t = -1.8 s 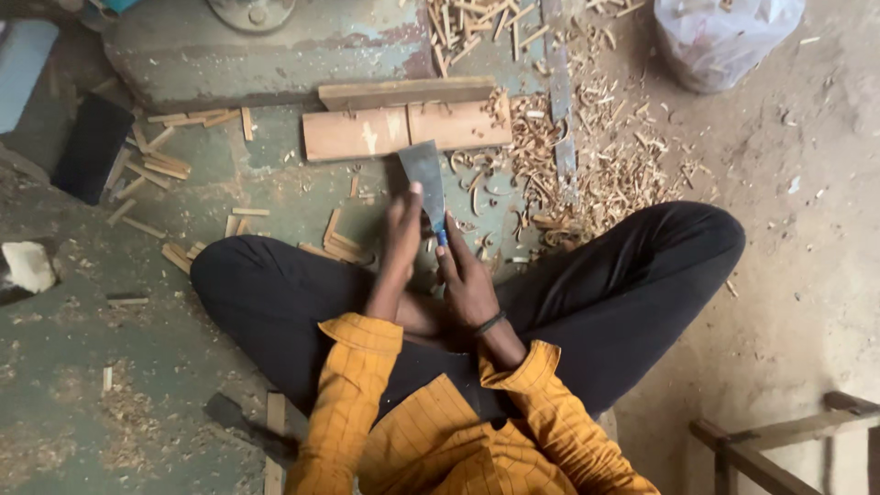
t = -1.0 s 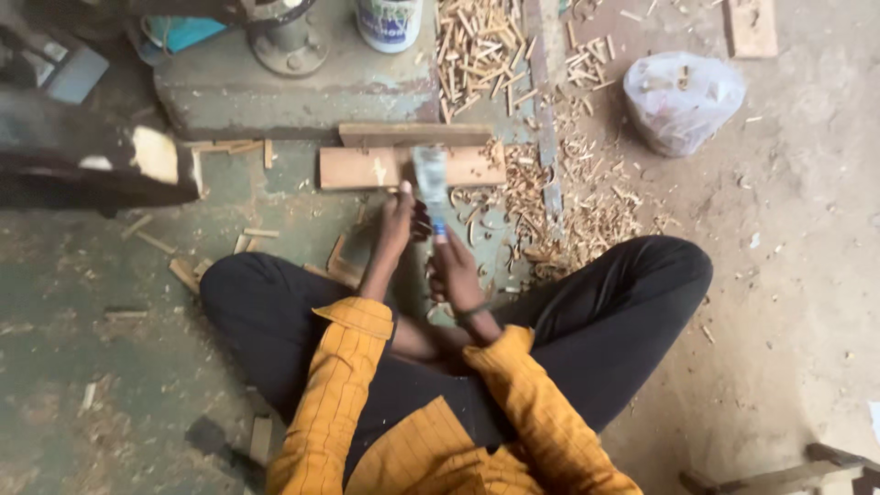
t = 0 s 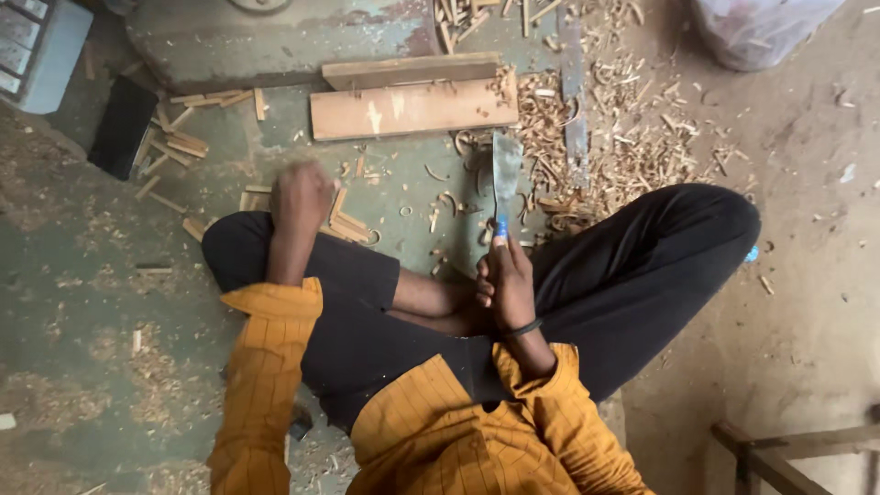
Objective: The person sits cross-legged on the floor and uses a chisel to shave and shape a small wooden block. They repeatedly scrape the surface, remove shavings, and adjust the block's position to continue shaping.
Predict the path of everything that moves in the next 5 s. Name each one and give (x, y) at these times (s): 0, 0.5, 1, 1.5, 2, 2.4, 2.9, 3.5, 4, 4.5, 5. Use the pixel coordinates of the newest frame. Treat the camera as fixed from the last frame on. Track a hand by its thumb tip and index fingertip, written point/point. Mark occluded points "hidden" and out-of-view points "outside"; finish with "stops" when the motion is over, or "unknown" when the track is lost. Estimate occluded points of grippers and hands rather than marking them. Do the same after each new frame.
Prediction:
wide-blade chisel with blue collar: (502, 203) (500, 204) (500, 204) (492, 207) (491, 205) (509, 201) (458, 194) (447, 186) (441, 160) (465, 191) (499, 202)
small wooden strip: hidden (353, 169) (340, 115) (358, 104) (390, 105) (416, 106) (426, 100) (426, 100) (426, 100) (417, 105) (409, 110)
left hand: (341, 183)/(327, 180) (353, 177)/(343, 172) (344, 122)/(340, 114) (374, 111)/(373, 110) (400, 102)/(391, 94) (430, 117)/(427, 111) (433, 169)/(440, 174) (453, 196)/(468, 203) (450, 169)/(460, 186) (456, 178)/(458, 191) (414, 125)/(411, 111)
right hand: (499, 241)/(487, 238) (496, 242)/(485, 234) (495, 242)/(483, 232) (487, 245)/(479, 233) (488, 245)/(481, 232) (499, 243)/(493, 232) (460, 240)/(474, 205) (453, 232)/(461, 195) (443, 205)/(455, 170) (467, 231)/(476, 199) (496, 243)/(503, 215)

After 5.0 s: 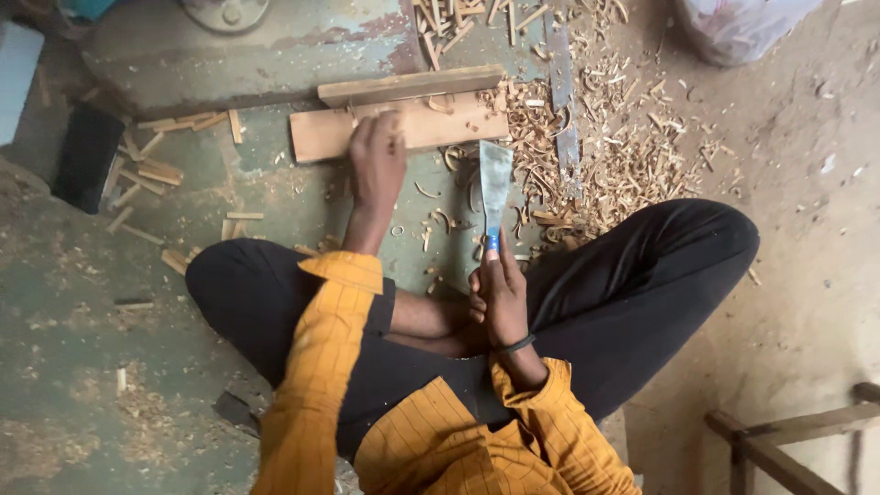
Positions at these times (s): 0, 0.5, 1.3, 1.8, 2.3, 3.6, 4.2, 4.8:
wide-blade chisel with blue collar: (492, 214) (509, 211) (430, 203) (431, 202) (415, 154) (429, 209) (421, 182) (493, 204)
left hand: (400, 137)/(396, 124) (418, 136)/(414, 130) (433, 209)/(454, 217) (434, 207)/(453, 213) (423, 146)/(438, 169) (409, 184)/(429, 195) (428, 177)/(440, 198) (407, 154)/(419, 139)
right hand: (492, 257)/(497, 226) (498, 258)/(510, 224) (440, 249)/(447, 213) (441, 246)/(449, 207) (426, 196)/(438, 159) (438, 250)/(448, 212) (430, 226)/(437, 190) (488, 245)/(490, 216)

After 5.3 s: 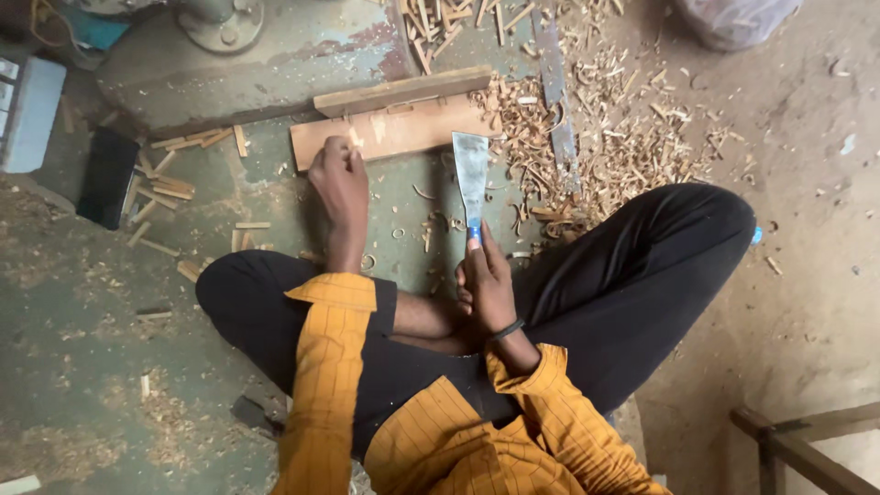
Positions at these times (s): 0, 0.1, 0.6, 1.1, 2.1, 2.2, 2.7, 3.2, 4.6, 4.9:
wide-blade chisel with blue collar: (473, 206) (470, 206) (480, 206) (445, 210) (442, 177) (468, 192) (456, 205) (427, 208) (433, 200) (432, 201)
small wooden strip: (353, 139) (351, 136) (373, 129) (396, 123) (396, 123) (395, 121) (398, 117) (406, 121) stops
left hand: (359, 152)/(352, 143) (361, 145)/(354, 135) (415, 138)/(412, 129) (411, 183)/(425, 189) (409, 146)/(412, 153) (409, 136)/(396, 128) (405, 123)/(398, 125) (431, 209)/(442, 214) (440, 200)/(445, 200) (438, 201)/(444, 200)
right hand: (474, 250)/(481, 219) (471, 248)/(477, 218) (477, 249)/(485, 219) (448, 257)/(460, 217) (452, 225)/(456, 194) (472, 239)/(475, 208) (461, 246)/(469, 211) (438, 252)/(441, 214) (439, 248)/(443, 212) (437, 245)/(443, 208)

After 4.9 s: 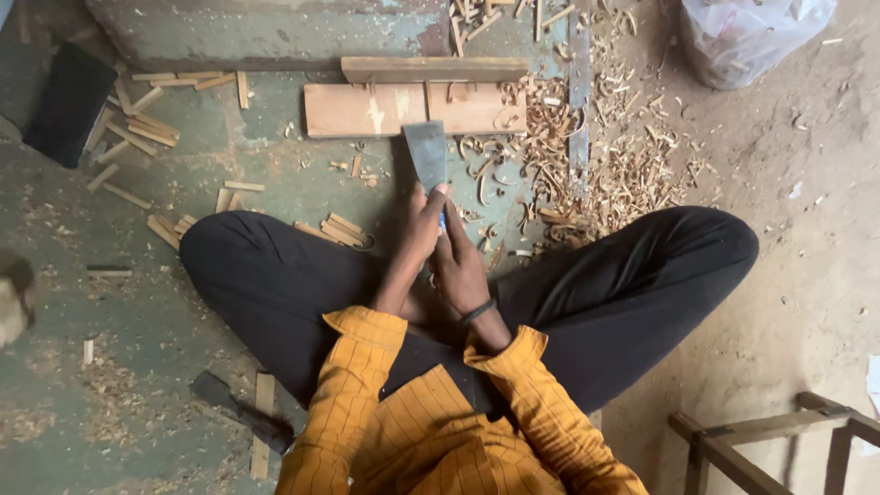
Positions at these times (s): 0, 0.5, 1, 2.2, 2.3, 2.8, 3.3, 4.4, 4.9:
wide-blade chisel with blue collar: (436, 187) (436, 182) (436, 173) (435, 145) (432, 146) (512, 196) (480, 196) (443, 154) (489, 195)
left hand: (441, 188)/(444, 188) (444, 176)/(437, 181) (449, 167)/(445, 173) (447, 151)/(440, 163) (445, 140)/(438, 147) (414, 109)/(425, 98) (419, 100)/(413, 95) (442, 146)/(445, 164) (421, 105)/(417, 98)
right hand: (440, 233)/(449, 196) (442, 221)/(450, 187) (444, 219)/(450, 183) (443, 191)/(450, 157) (443, 185)/(450, 149) (507, 236)/(509, 207) (478, 236)/(484, 204) (447, 208)/(456, 176) (485, 236)/(491, 205)

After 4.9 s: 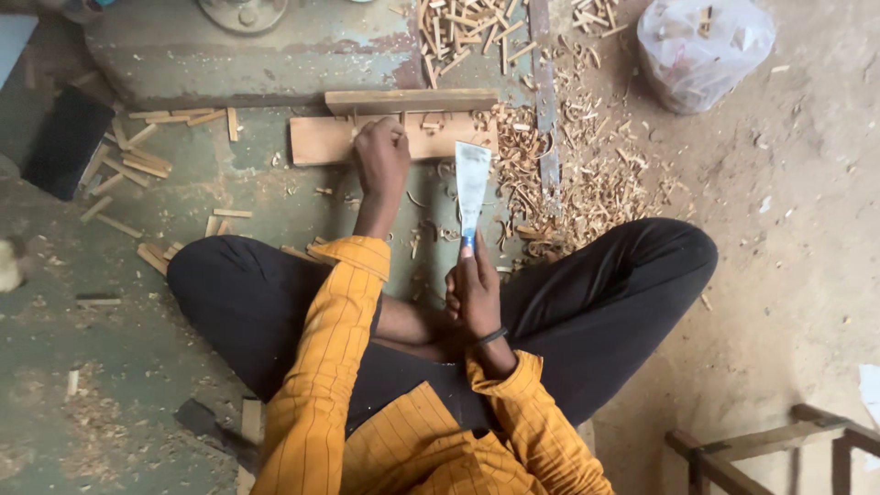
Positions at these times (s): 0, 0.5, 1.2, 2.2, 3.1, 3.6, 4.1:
wide-blade chisel with blue collar: (469, 216) (417, 211) (417, 196) (538, 182) (571, 181) (583, 175) (585, 180)
left hand: (402, 135)/(399, 129) (404, 190)/(410, 206) (417, 195)/(422, 203) (405, 140)/(394, 126) (353, 186)/(351, 172) (346, 244)/(328, 215) (348, 247)/(362, 242)
right hand: (466, 255)/(472, 225) (422, 247)/(432, 220) (421, 238)/(429, 208) (535, 230)/(525, 233) (566, 219)/(556, 211) (584, 211)/(568, 192) (583, 211)/(569, 191)

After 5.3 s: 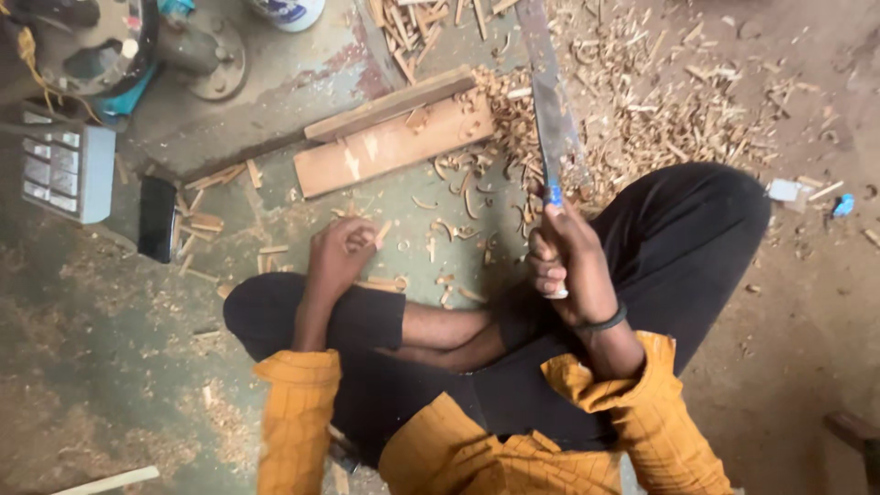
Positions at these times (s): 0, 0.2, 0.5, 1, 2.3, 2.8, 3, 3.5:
wide-blade chisel with blue collar: (550, 165) (549, 165) (550, 170) (546, 169) (449, 213) stops
small wooden strip: (382, 234) (373, 158) (381, 150) (394, 136) (416, 130) stops
left hand: (373, 242)/(371, 227) (381, 179)/(376, 170) (427, 140)/(423, 132) (405, 146)/(397, 135) (449, 216)/(475, 221) (453, 217)/(473, 222) stops
right hand: (553, 209)/(533, 192) (550, 211)/(533, 199) (548, 213)/(531, 196) (543, 224)/(533, 196) (462, 259)/(467, 230) stops

